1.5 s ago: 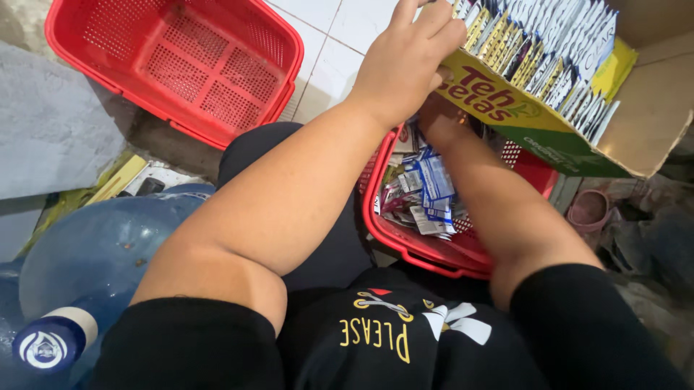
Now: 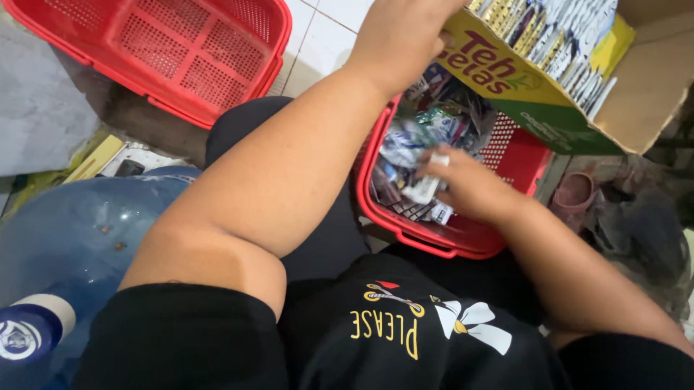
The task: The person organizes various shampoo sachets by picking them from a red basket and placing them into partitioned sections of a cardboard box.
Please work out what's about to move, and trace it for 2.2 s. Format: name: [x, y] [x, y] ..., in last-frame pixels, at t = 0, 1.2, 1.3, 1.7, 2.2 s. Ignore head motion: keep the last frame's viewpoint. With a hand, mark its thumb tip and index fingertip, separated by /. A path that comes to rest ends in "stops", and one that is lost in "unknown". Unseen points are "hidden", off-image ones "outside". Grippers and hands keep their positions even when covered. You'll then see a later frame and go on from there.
yellow-green Teh Gelas cardboard box of sachets: hidden [585, 80] [593, 84] [585, 98] hidden
right hand: [434, 191]/[419, 172] [454, 191]/[450, 172] [459, 189]/[452, 170] [452, 199]/[441, 187] [449, 212]/[445, 191]

